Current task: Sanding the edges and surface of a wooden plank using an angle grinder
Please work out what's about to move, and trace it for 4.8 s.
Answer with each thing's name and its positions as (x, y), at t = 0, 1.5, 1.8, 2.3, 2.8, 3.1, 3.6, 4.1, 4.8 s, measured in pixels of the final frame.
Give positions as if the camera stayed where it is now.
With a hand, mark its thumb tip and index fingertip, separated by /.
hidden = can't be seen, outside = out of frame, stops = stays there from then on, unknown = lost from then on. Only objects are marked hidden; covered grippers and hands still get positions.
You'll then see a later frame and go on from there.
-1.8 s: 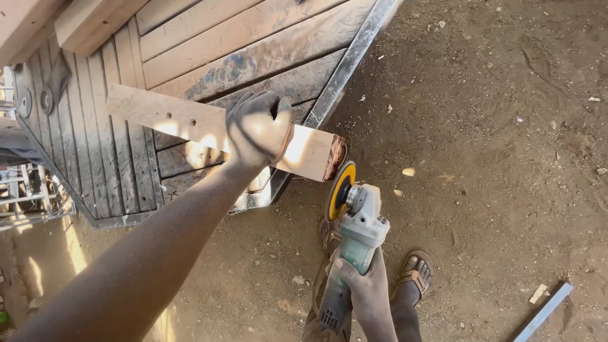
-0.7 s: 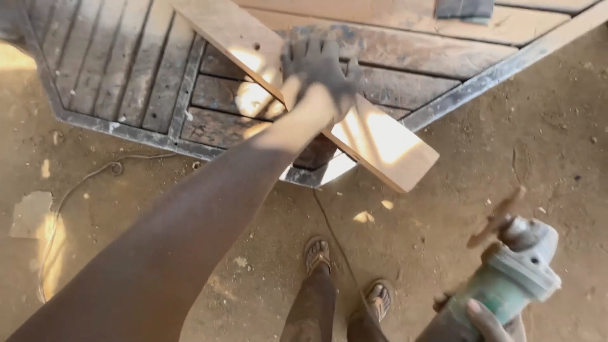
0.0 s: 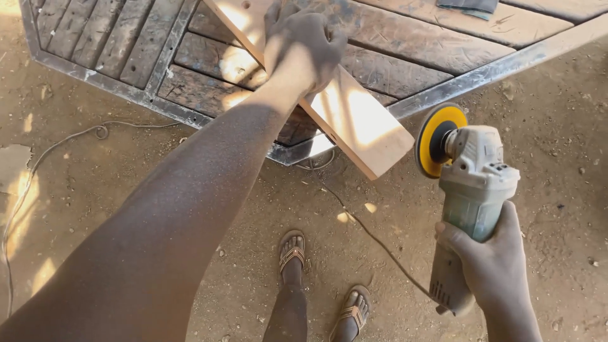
angle grinder with yellow disc: (470, 209) (452, 210) (486, 195) (462, 200) (487, 197) (472, 198) (454, 207) (475, 198) (490, 184)
right hand: (442, 230)/(470, 214) (435, 248)/(475, 224) (456, 218)/(498, 213) (440, 235)/(482, 224) (460, 225)/(504, 221) (449, 228)/(491, 224) (437, 245)/(479, 221) (452, 232)/(500, 221) (467, 222)/(510, 211)

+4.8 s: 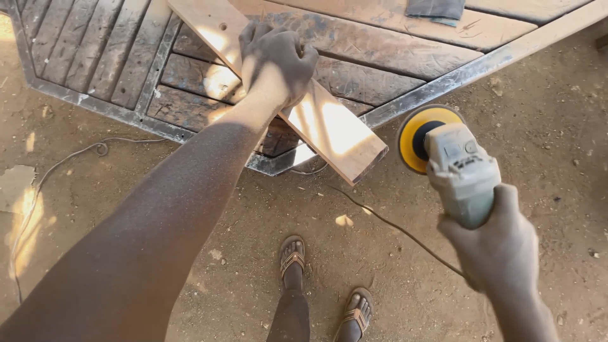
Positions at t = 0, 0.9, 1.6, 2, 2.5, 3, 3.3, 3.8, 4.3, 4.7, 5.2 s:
wooden plank with drilled holes: (250, 60) (250, 61) (250, 60) (281, 72) (303, 42) (303, 32) stops
angle grinder with yellow disc: (463, 185) (438, 194) (458, 230) (432, 296) (448, 277) (458, 198) (479, 169) (480, 159) (482, 154) (482, 161) (467, 174)
left hand: (313, 45)/(297, 70) (313, 46)/(300, 68) (316, 46)/(302, 71) (388, 169)/(378, 130) (371, 30)/(341, 60) (355, 23)/(347, 47) stops
right hand: (444, 223)/(484, 210) (413, 227)/(458, 215) (431, 246)/(458, 239) (408, 312)/(431, 307) (419, 289)/(442, 277) (430, 227)/(469, 212) (449, 193)/(487, 186) (452, 185)/(490, 174) (453, 181)/(494, 168) (456, 192)/(501, 180) (448, 210)/(492, 184)

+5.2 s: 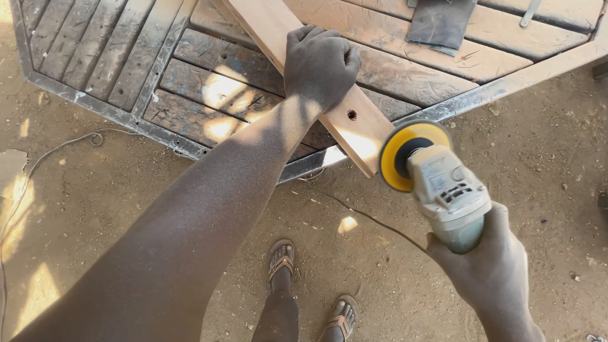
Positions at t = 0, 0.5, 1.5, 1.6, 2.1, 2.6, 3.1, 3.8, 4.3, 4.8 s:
wooden plank with drilled holes: (300, 57) (300, 57) (301, 56) (300, 57) (301, 55) (302, 55) (301, 56) (294, 61) (317, 57) (315, 53)
angle grinder with yellow disc: (451, 207) (477, 196) (458, 202) (464, 203) (473, 215) (470, 200) (471, 206) (437, 306) (440, 254) (450, 215)
left hand: (352, 50)/(344, 70) (351, 52)/(344, 72) (352, 49)/(343, 71) (352, 50)/(344, 71) (350, 51)/(344, 71) (354, 50)/(347, 70) (353, 50)/(343, 74) (349, 191)/(382, 161) (382, 52)/(356, 80) (357, 53)/(354, 38)
right hand: (430, 240)/(474, 218) (448, 223)/(496, 221) (434, 234)/(478, 227) (437, 233)/(481, 224) (440, 241)/(486, 238) (439, 228)/(484, 221) (442, 224)/(479, 225) (409, 313)/(430, 302) (407, 270)/(446, 247) (418, 234)/(453, 229)

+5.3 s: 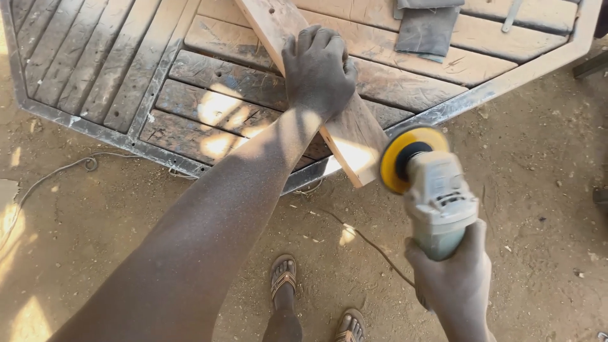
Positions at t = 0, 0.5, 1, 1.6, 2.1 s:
angle grinder with yellow disc: (439, 217) (439, 217) (443, 219) (465, 213) (456, 207)
right hand: (408, 242)/(451, 236) (414, 245)/(457, 235) (421, 250)/(465, 240) (434, 240)/(469, 227) (426, 232)/(471, 227)

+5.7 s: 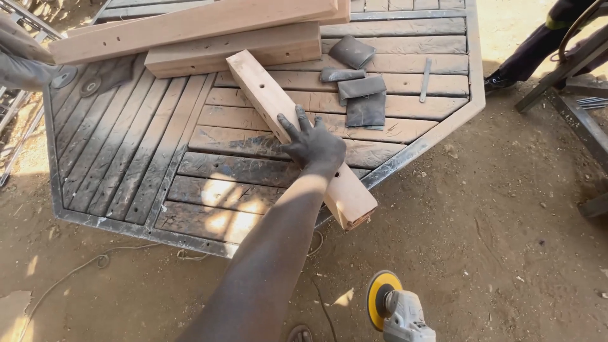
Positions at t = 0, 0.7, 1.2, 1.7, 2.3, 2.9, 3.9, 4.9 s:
wooden plank with drilled holes: (296, 131) (293, 131) (294, 136) (294, 135) (295, 134) (294, 134) (296, 133) (273, 151)
angle grinder with yellow disc: hidden hidden (416, 289) (432, 251) (410, 255) (432, 252) (432, 253) (452, 314)
left hand: (338, 138)/(320, 120) (335, 139)/(322, 130) (334, 143)/(324, 130) (332, 141)/(321, 128) (332, 142)/(320, 127) (331, 142)/(319, 127) (330, 143)/(319, 127) (281, 162)/(258, 138)

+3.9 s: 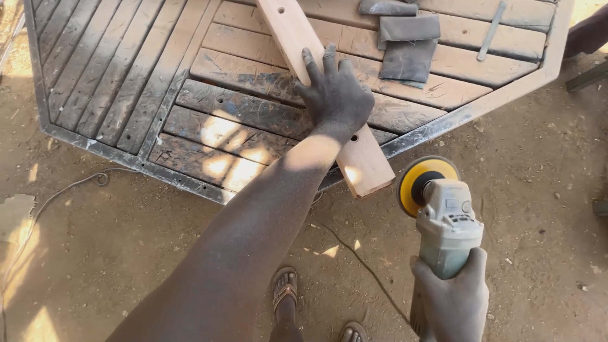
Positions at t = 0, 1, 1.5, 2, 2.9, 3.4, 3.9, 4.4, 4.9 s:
wooden plank with drilled holes: (315, 75) (285, 94) (266, 100) (230, 122) (256, 175) (258, 182) stops
angle grinder with yellow disc: (445, 240) (445, 300) (406, 310) (422, 309) (370, 320) (351, 304) (351, 299) (356, 293) (345, 313)
left hand: (354, 95)/(345, 72) (294, 109)/(269, 74) (299, 89)/(244, 48) (242, 114)/(242, 111) (339, 166)/(309, 182) (336, 172)/(320, 183) (334, 171)/(315, 185) stops
right hand: (412, 261)/(447, 262) (416, 312)/(442, 307) (379, 325)/(403, 324) (393, 317)/(424, 311) (353, 334)/(363, 310) (337, 315)/(342, 293) (337, 313)/(346, 286) (343, 301)/(348, 284) (330, 320)/(338, 297)

